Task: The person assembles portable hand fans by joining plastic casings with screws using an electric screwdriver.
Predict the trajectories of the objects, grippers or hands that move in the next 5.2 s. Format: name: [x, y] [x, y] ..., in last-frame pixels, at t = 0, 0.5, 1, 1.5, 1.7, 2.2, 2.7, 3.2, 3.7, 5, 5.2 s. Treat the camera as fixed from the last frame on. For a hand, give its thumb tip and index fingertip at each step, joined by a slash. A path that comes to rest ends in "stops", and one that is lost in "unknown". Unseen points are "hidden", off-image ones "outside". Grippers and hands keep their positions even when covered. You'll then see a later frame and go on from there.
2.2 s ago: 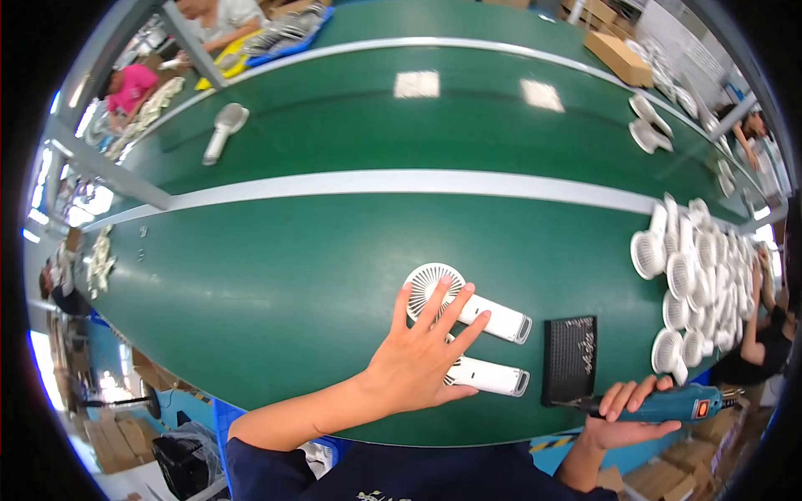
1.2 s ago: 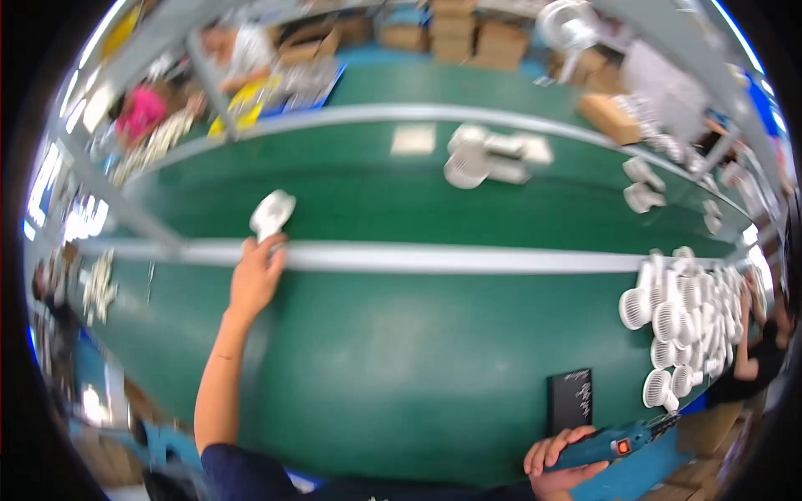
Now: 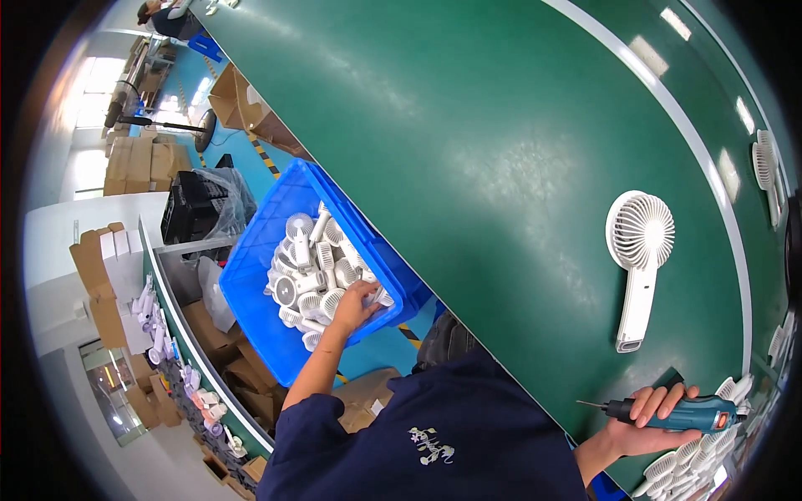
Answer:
teal electric screwdriver: [677, 413] [674, 413] [669, 391] [660, 404] [677, 479] [700, 479] [708, 463] [703, 489] [701, 487] [705, 470] [707, 464]
white hand fan: [640, 261] [640, 261] [640, 261] [640, 261] [635, 260] [667, 320] [676, 330] [681, 328] [681, 328] [671, 329] [672, 331]
white hand fan: hidden hidden [478, 251] [578, 289] [566, 301] [633, 377] [643, 381] [660, 385] stops
left hand: [379, 308]/[377, 284] [382, 291]/[366, 266] [435, 209]/[450, 185] [534, 292]/[610, 215] [550, 321]/[621, 288] [622, 382]/[672, 331] [620, 380]/[671, 339] [638, 404]/[651, 404] [647, 393]/[687, 385] [652, 337]/[676, 311] [654, 340]/[676, 312]
right hand: [697, 431]/[690, 388] [689, 432]/[683, 389] [681, 408]/[662, 365] [664, 417]/[639, 377] outside/[695, 448] outside/[725, 447] [682, 499]/[726, 432] unknown

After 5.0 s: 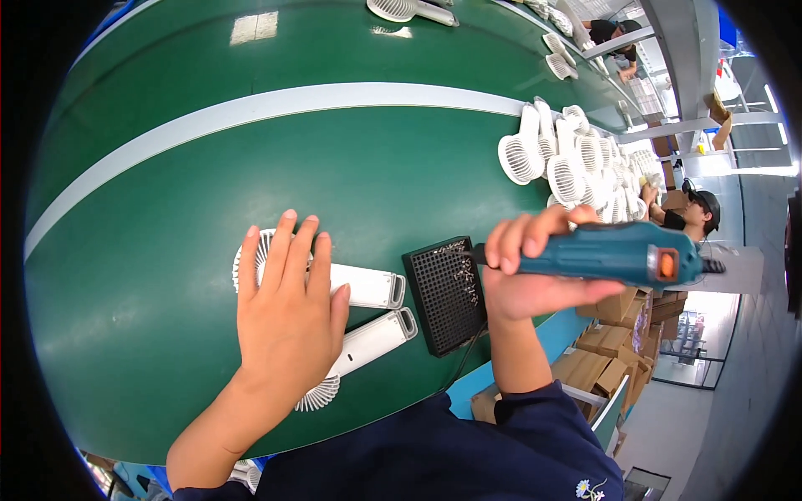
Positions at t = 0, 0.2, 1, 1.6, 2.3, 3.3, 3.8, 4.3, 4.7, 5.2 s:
teal electric screwdriver: [595, 254] [587, 248] [584, 254] [575, 360] [603, 324] [593, 264] [616, 315] [598, 336] [592, 339] [564, 354]
white hand fan: [348, 353] [348, 353] [348, 353] [348, 353] [348, 353] [348, 353] [348, 353] [348, 353] [333, 349] [328, 349]
left hand: [334, 289]/[322, 242] [340, 286]/[323, 242] [339, 288]/[322, 243] [344, 285]/[323, 243] [347, 285]/[328, 241] [340, 285]/[323, 241] [399, 351]/[408, 314] [403, 355]/[406, 343] [395, 342]/[416, 314] [367, 323]/[395, 298]
right hand: [625, 301]/[581, 208] [611, 289]/[557, 200] [601, 299]/[545, 207] [604, 397]/[542, 317] [639, 361]/[607, 280] [619, 300]/[581, 223] [655, 344]/[632, 268] [644, 359]/[609, 291] [629, 367]/[581, 294] [590, 395]/[522, 311]

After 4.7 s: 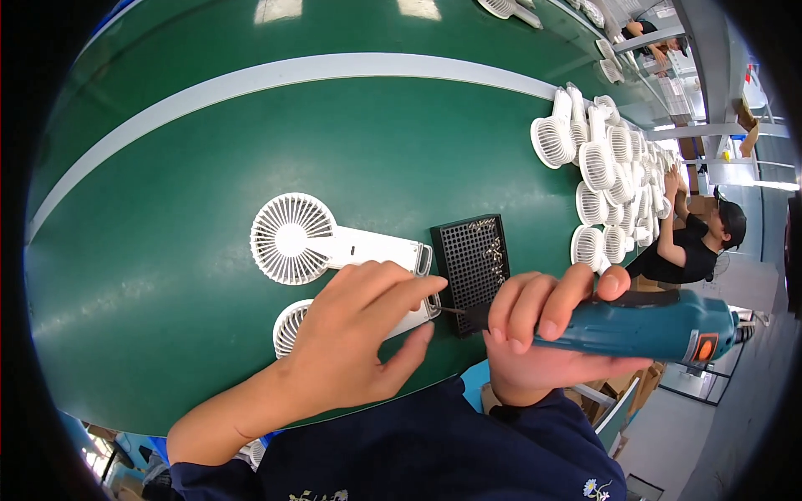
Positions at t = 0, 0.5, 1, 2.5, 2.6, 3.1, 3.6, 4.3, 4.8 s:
teal electric screwdriver: [620, 327] [594, 340] [632, 308] [628, 271] [624, 268] [633, 302] [619, 323] [599, 372] [587, 384]
left hand: [414, 319]/[439, 290] [386, 297]/[417, 271] [395, 308]/[417, 279] [390, 322]/[414, 303] [389, 321]/[414, 301] [414, 322]/[428, 295] [426, 342]/[422, 327] [393, 315]/[421, 293] [390, 313]/[417, 291]
right hand: [653, 361]/[615, 277] [616, 387]/[555, 289] [659, 346]/[636, 255] [653, 310]/[628, 226] [648, 308]/[620, 225] [667, 339]/[647, 257] [661, 350]/[632, 276] [624, 407]/[585, 327] [591, 418]/[542, 351]

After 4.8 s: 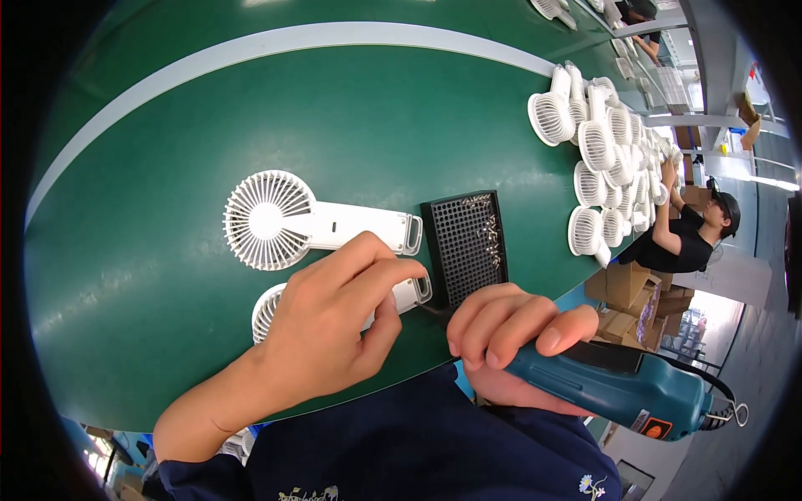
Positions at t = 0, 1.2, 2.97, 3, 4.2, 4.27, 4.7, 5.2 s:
teal electric screwdriver: [599, 378] [506, 324] [606, 334] [602, 336] [426, 346] [419, 349] [428, 300] [436, 280]
white hand fan: [312, 224] [312, 224] [356, 175] [355, 158] outside stops
white hand fan: [333, 308] [318, 360] [323, 237] [321, 216] outside stops
white hand fan: hidden hidden hidden hidden [207, 440] [206, 439] [217, 427] [229, 417]
left hand: [380, 298]/[411, 273] [334, 380]/[339, 339] [355, 249]/[354, 224] [356, 226]/[357, 203] [239, 426]/[235, 437] [240, 428]/[233, 439] [225, 423]/[225, 428] [257, 403]/[244, 405]
right hand: [600, 414]/[552, 341] [426, 374]/[444, 347] [629, 357]/[604, 303] [623, 351]/[596, 301] [482, 346]/[378, 321] [474, 346]/[373, 324] [467, 283]/[375, 275] [472, 263]/[396, 255]

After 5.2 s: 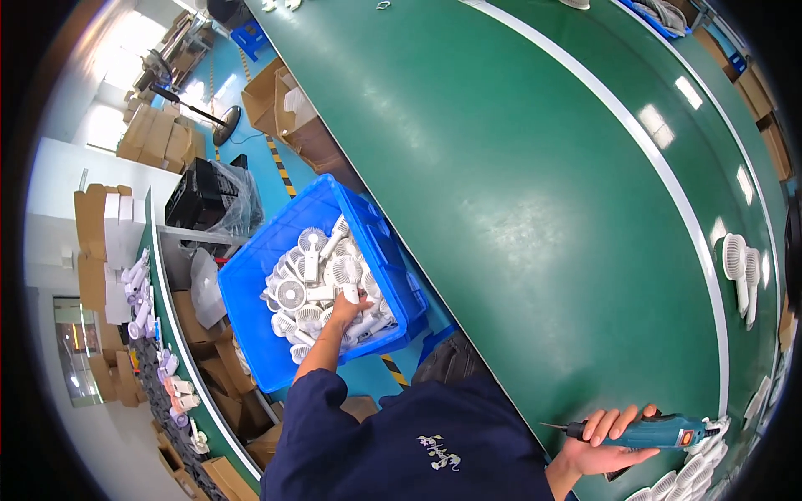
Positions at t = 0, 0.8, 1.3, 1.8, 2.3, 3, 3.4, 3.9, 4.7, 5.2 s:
teal electric screwdriver: [642, 432] [624, 416] [632, 424] outside outside outside outside outside outside outside
white hand fan: [346, 278] [613, 354] [641, 365] [643, 363] [640, 368] [630, 371] [633, 374] [637, 375] [640, 377] [643, 378]
white hand fan: hidden [594, 316] [617, 374] [612, 379] [616, 388] [601, 399] stops
left hand: [372, 307]/[362, 291] [590, 375]/[590, 340] [571, 420]/[604, 377] [596, 403]/[650, 369] [598, 423]/[647, 389] [588, 425]/[645, 388] [593, 427]/[648, 394] [612, 437]/[627, 433] [626, 408]/[659, 414] [630, 408]/[665, 408]
right hand: [656, 441]/[649, 408] [579, 416]/[606, 404] [615, 420]/[625, 416] outside outside/[676, 493] outside/[676, 492] outside/[683, 493] outside/[689, 493] outside/[686, 469] outside

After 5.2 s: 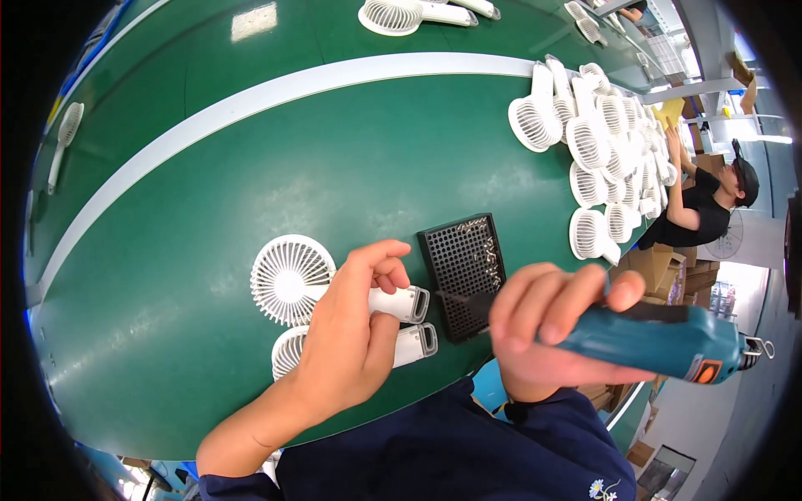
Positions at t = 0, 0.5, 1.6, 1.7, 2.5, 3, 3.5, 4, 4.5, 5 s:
teal electric screwdriver: [627, 336] [621, 251] [628, 251] [637, 264] [607, 351] [583, 354] [557, 418] [611, 346] [605, 335] [603, 388]
left hand: [372, 316]/[402, 252] [378, 314]/[407, 268] [406, 303]/[414, 275] [413, 306]/[416, 274] [418, 334]/[421, 321] [403, 332]/[409, 328] [401, 336]/[414, 319] [419, 334]/[423, 318] [418, 333]/[416, 325] [385, 333]/[421, 306]
right hand: [655, 383]/[630, 288] [641, 309]/[592, 194] [656, 313]/[618, 194] [676, 320]/[640, 208] [638, 389]/[573, 313] [609, 388]/[536, 319] [549, 445]/[475, 376] [647, 383]/[607, 302] [646, 370]/[593, 289] [631, 414]/[571, 352]

